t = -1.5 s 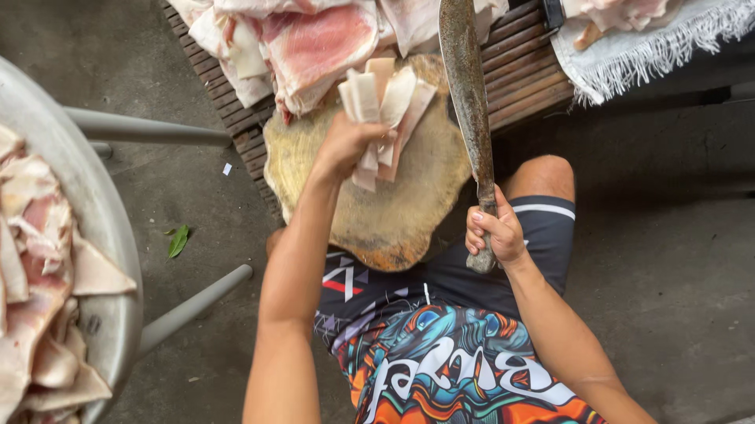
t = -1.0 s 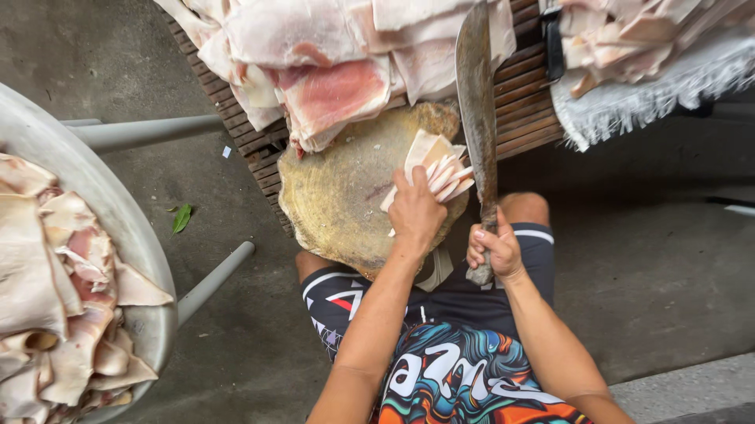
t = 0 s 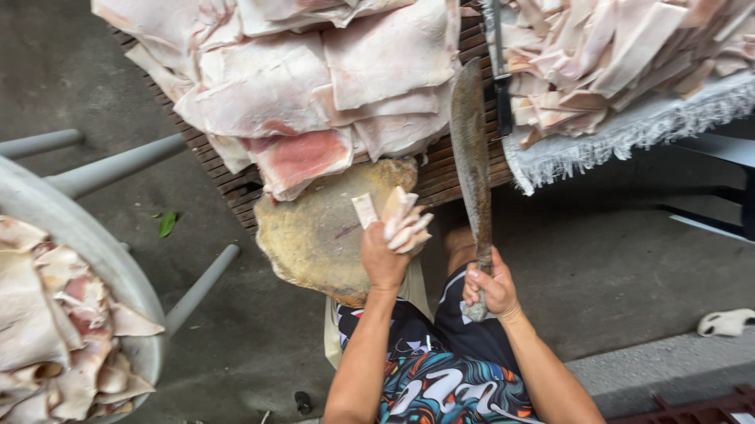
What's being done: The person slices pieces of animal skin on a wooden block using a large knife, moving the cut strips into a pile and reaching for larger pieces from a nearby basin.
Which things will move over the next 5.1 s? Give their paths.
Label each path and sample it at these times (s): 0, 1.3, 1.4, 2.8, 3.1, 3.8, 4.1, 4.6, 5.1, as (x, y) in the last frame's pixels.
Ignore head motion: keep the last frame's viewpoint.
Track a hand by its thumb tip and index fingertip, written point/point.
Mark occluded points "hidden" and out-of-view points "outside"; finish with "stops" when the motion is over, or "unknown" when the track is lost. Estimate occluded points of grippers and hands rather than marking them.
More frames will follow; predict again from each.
large knife: (474, 183) (556, 104) (545, 105) (493, 119) (494, 134) (403, 181) (394, 190) (361, 219) (403, 266)
square sheet of skin: (389, 57) (389, 57) (389, 57) (388, 26) (375, 85) (352, 188) (355, 169) (333, 196) (335, 198)
left hand: (407, 238)/(385, 223) (444, 167)/(441, 150) (456, 165)/(444, 152) (349, 18)/(332, 19) unknown
right hand: (473, 273)/(477, 239) (529, 235)/(541, 201) (525, 238)/(535, 201) (455, 228)/(470, 190) (451, 231)/(466, 196) (417, 253)/(422, 219) (412, 251)/(418, 219) (403, 279)/(400, 260) (426, 332)/(431, 325)

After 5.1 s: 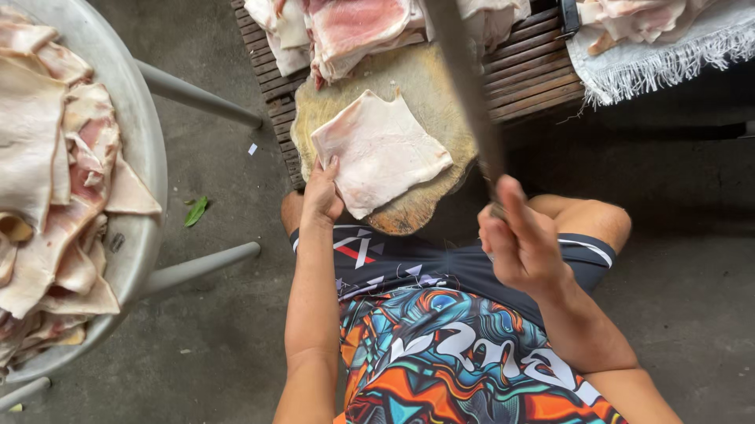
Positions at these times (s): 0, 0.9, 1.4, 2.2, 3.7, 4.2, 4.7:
large knife: (470, 94) (405, 151) (545, 107) (418, 130) (412, 123) (412, 135) (411, 153)
square sheet of skin: (380, 151) (383, 160) (385, 159) (378, 167) (386, 163) (392, 161) (379, 174)
left hand: (336, 155)/(337, 140) (351, 162)/(350, 147) (349, 161)/(348, 145) (349, 169)/(345, 154) (361, 163)/(355, 156) (381, 162)/(373, 149) (356, 173)/(349, 157)
right hand: (491, 225)/(502, 186) (438, 218)/(432, 184) (481, 239)/(499, 223) (455, 223)/(455, 189) (452, 211)/(451, 176) (445, 219)/(446, 184) (446, 221)/(442, 189)

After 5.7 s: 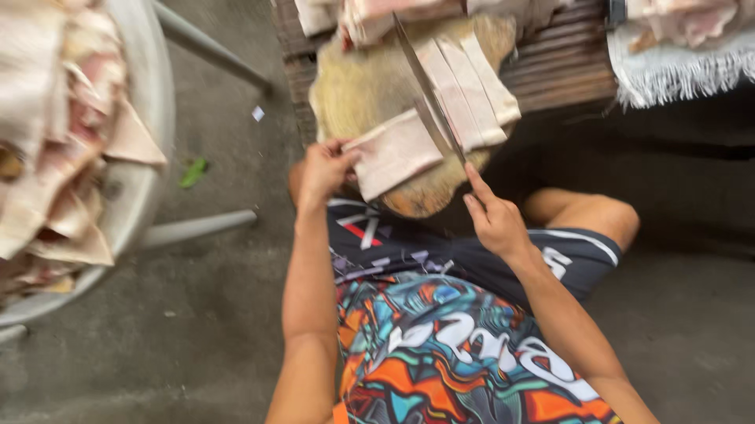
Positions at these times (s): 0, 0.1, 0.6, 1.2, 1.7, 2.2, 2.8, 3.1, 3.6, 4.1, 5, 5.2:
large knife: (439, 115) (438, 107) (441, 101) (433, 129) (439, 104) (411, 130) (447, 112) (407, 146) (554, 83) (587, 74) (726, 26) outside
bunch of long skin strips: (472, 92) (472, 92) (472, 92) (472, 92) (472, 92) (472, 92) (472, 92) (472, 92) (485, 84) (485, 94) outside outside
left hand: (361, 152)/(363, 144) (364, 151)/(367, 142) (366, 150)/(367, 142) (388, 141)/(380, 131) (389, 159)/(390, 165) (398, 166)/(396, 173) (376, 176)/(376, 180) (385, 158)/(385, 157) (431, 144)/(488, 85) (443, 150)/(471, 100) outside outside
right hand: (469, 202)/(472, 168) (468, 202)/(470, 166) (481, 223)/(491, 182) (467, 203)/(469, 168) (478, 223)/(485, 181) (450, 209)/(449, 174) (471, 237)/(480, 215) (458, 225)/(455, 192) (535, 180)/(563, 144) (555, 176)/(583, 147) (663, 169)/(696, 139) (709, 127)/(744, 110)

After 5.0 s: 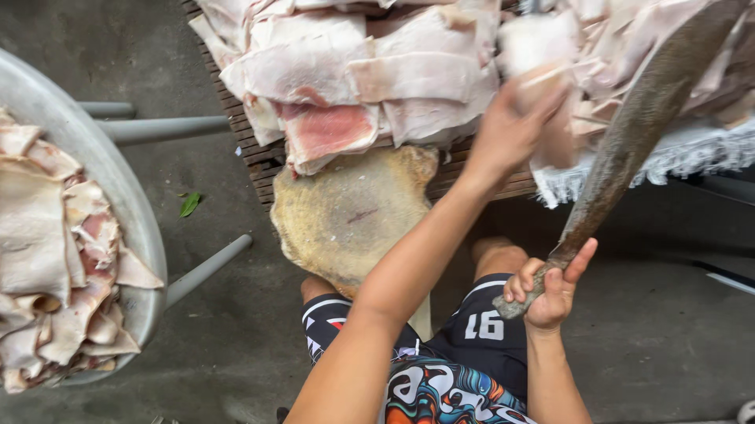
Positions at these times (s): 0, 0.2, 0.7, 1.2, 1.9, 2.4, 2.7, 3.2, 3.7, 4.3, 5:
large knife: (625, 147) (666, 131) (476, 137) (426, 179) (410, 234) (383, 218) (377, 213) (378, 297) (346, 229) (466, 199) (383, 204)
bunch of long skin strips: (545, 88) (687, 11) hidden hidden hidden hidden hidden hidden hidden hidden hidden
long rectangular skin piece: (415, 77) (415, 77) (362, 52) (366, 213) (356, 201) (337, 234) (340, 223) (346, 218) (346, 218) hidden hidden
short rectangular skin piece: hidden hidden hidden hidden hidden (371, 222) (371, 222) (371, 222) (371, 222) (396, 190) (359, 228)
left hand: (557, 98)/(548, 83) (574, 64)/(583, 23) (388, 88)/(385, 81) (345, 226)/(343, 216) (326, 214)/(328, 208) (316, 239)/(322, 219) (330, 199)/(329, 178) (329, 225)/(313, 200) (303, 228)/(293, 212) (408, 184)/(399, 159) (339, 220)/(342, 204)
right hand: (557, 273)/(591, 243) (599, 237)/(636, 217) (471, 226)/(491, 192) (449, 271)/(458, 237) (419, 321)/(426, 327) (420, 275)/(422, 245) (412, 276)/(412, 245) (406, 359)/(404, 366) (389, 280)/(379, 263) (459, 277)/(476, 249) (416, 269)/(414, 243)

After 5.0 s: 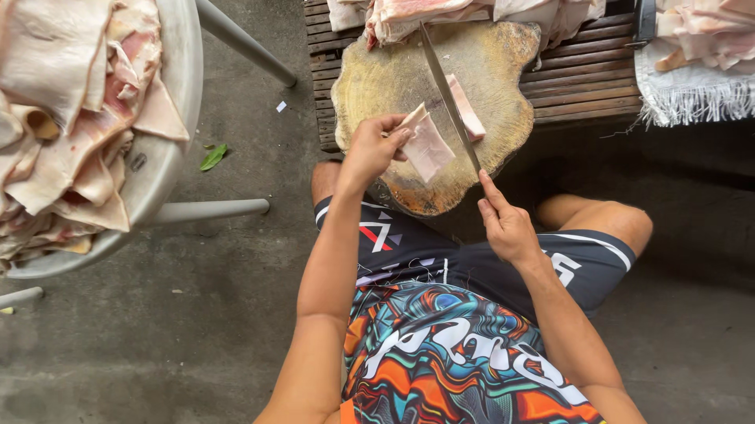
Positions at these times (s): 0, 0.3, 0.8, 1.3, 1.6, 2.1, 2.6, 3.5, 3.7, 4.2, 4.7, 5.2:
large knife: (457, 120) (472, 116) (463, 127) (559, 97) (488, 126) (464, 155) (473, 142) (469, 134) (473, 136) (470, 131) (506, 142) (478, 149)
small bunch of short skin strips: (465, 110) (465, 110) (460, 110) (499, 104) (499, 92) stops
tapered skin piece with red spot: hidden hidden hidden hidden outside outside outside (403, 110) (407, 110) (401, 110) (401, 115) (398, 116)
left hand: (404, 131)/(408, 119) (355, 137)/(355, 126) (416, 127)/(400, 123) (497, 77)/(476, 58) outside outside outside (348, 108)/(342, 92) (382, 128)/(375, 100) (406, 138)/(404, 136) (435, 151)/(435, 118) (439, 133)/(434, 131)
right hand: (481, 206)/(483, 173) (497, 238)/(509, 206) (489, 215)/(494, 181) (531, 206)/(559, 172) (495, 222)/(513, 178) (499, 211)/(493, 178) (493, 195)/(494, 158) (501, 185)/(498, 152) (501, 187)/(502, 153) (495, 188)/(495, 154) (506, 240)/(528, 200) (495, 256)/(510, 216)

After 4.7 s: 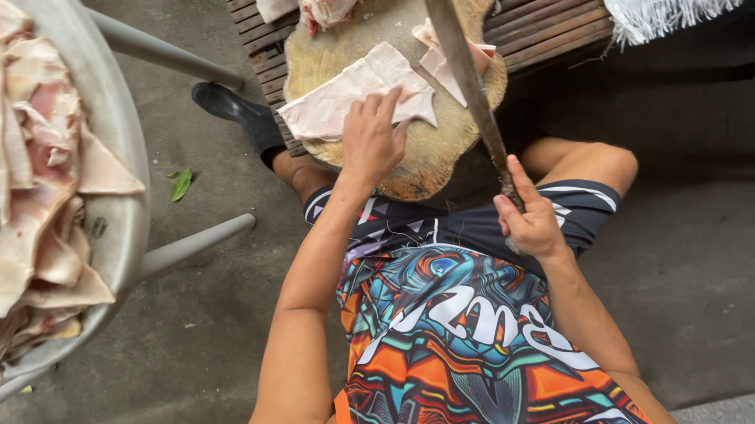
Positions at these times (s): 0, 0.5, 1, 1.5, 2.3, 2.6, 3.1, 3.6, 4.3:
large knife: (475, 100) (447, 114) (431, 129) (429, 128) (416, 130) (397, 125) (439, 189) (393, 164) (405, 87)
tapered skin piece with red spot: (357, 97) (355, 98) (360, 101) (356, 96) (388, 83) (380, 85) (400, 91) (390, 98) (390, 106)
small red meat scrap: hidden hidden hidden hidden hidden hidden (364, 148) (330, 162) outside
left hand: (404, 127)/(394, 92) (403, 106)/(397, 105) (328, 115)/(342, 107) (377, 114)/(373, 117) (387, 107)/(389, 114) (378, 111)/(383, 116) (351, 127)/(353, 126) (326, 150)/(328, 151) (131, 147)/(123, 138)
right hand: (498, 202)/(511, 156) (491, 221)/(497, 177) (466, 207)/(467, 166) (471, 214)/(472, 170) (463, 229)/(464, 183) (437, 204)/(435, 160) (492, 260)/(483, 218) (456, 235)/(446, 194) (451, 178)/(449, 135)

